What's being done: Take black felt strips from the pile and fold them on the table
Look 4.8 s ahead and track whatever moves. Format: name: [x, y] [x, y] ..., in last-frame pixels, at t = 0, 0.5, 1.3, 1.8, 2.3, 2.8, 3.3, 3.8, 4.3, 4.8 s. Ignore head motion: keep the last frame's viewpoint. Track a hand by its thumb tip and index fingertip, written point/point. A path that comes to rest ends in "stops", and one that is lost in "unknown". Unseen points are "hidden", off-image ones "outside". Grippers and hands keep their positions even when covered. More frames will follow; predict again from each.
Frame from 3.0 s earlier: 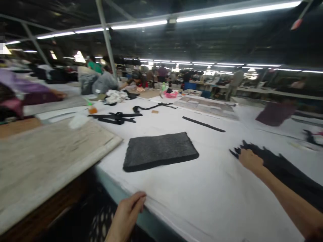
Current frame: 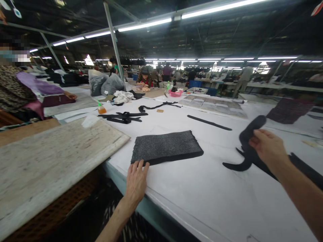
black felt strip: [247, 153] [194, 174] [188, 181] [187, 182] [187, 182] [186, 181] [188, 181] [186, 181] [182, 184] [174, 182]
left hand: [140, 173]/[149, 164] [161, 168]/[160, 174] [145, 184]/[150, 181] [146, 182]/[150, 181] [145, 182]/[149, 184] [143, 190]/[146, 191] [143, 193]/[149, 190] [131, 196]/[143, 187] [130, 188]/[134, 188] [134, 190]/[134, 198]
right hand: [254, 130]/[254, 133] [166, 176]/[166, 179] [160, 181]/[158, 182] [160, 180]/[157, 183] [158, 182]/[156, 184] [157, 185]/[156, 186] [159, 187]/[157, 187] [159, 186]/[156, 185] [157, 188]/[153, 188] [149, 190]/[148, 191]

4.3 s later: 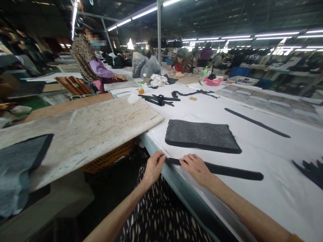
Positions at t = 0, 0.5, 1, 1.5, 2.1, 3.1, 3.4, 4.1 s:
black felt strip: [212, 169] [203, 164] [192, 166] [176, 169] [172, 170] [160, 172] [160, 173] [154, 176]
left hand: [164, 155]/[167, 157] [166, 158]/[164, 164] [160, 163]/[159, 168] [149, 167]/[146, 172] [173, 163]/[171, 172] [162, 170]/[159, 176] [159, 171]/[157, 177] [151, 173]/[148, 181]
right hand: [186, 164]/[182, 163] [178, 163]/[177, 164] [192, 165]/[187, 165] [183, 168]/[180, 169] [180, 168]/[180, 169] [184, 169]/[183, 170] [192, 167]/[188, 166] [194, 168]/[190, 169]

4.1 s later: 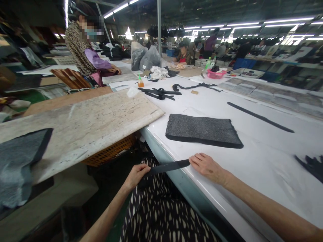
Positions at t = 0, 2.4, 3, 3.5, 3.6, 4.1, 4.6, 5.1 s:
black felt strip: [154, 171] [213, 139] hidden hidden hidden hidden hidden hidden
right hand: [195, 163]/[191, 163] [261, 137]/[267, 143] unknown

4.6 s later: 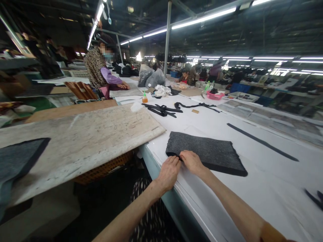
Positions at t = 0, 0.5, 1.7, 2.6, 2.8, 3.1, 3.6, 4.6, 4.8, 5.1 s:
black felt strip: [206, 165] [206, 165] hidden [224, 186] [224, 188] [224, 189] [224, 191] stops
left hand: [176, 167]/[182, 166] [171, 165]/[176, 162] [171, 160]/[178, 157] [182, 173]/[185, 170] [178, 175]/[185, 171] [177, 175]/[184, 172] [177, 174]/[180, 178] [172, 181]/[178, 179] [169, 180]/[175, 178] [165, 173]/[171, 176]

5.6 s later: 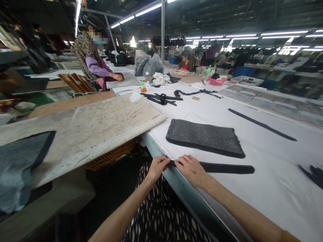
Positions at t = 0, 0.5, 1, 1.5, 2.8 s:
black felt strip: [209, 167] [202, 167] [187, 171] [171, 172] [158, 177]
left hand: [171, 158]/[169, 165] [166, 162]/[164, 167] [155, 166]/[153, 173] [143, 168]/[143, 172] [159, 173]/[158, 178]
right hand: [180, 166]/[178, 164] [194, 166]/[189, 166] [199, 170]/[192, 169] [182, 170]/[180, 171] [188, 170]/[185, 171]

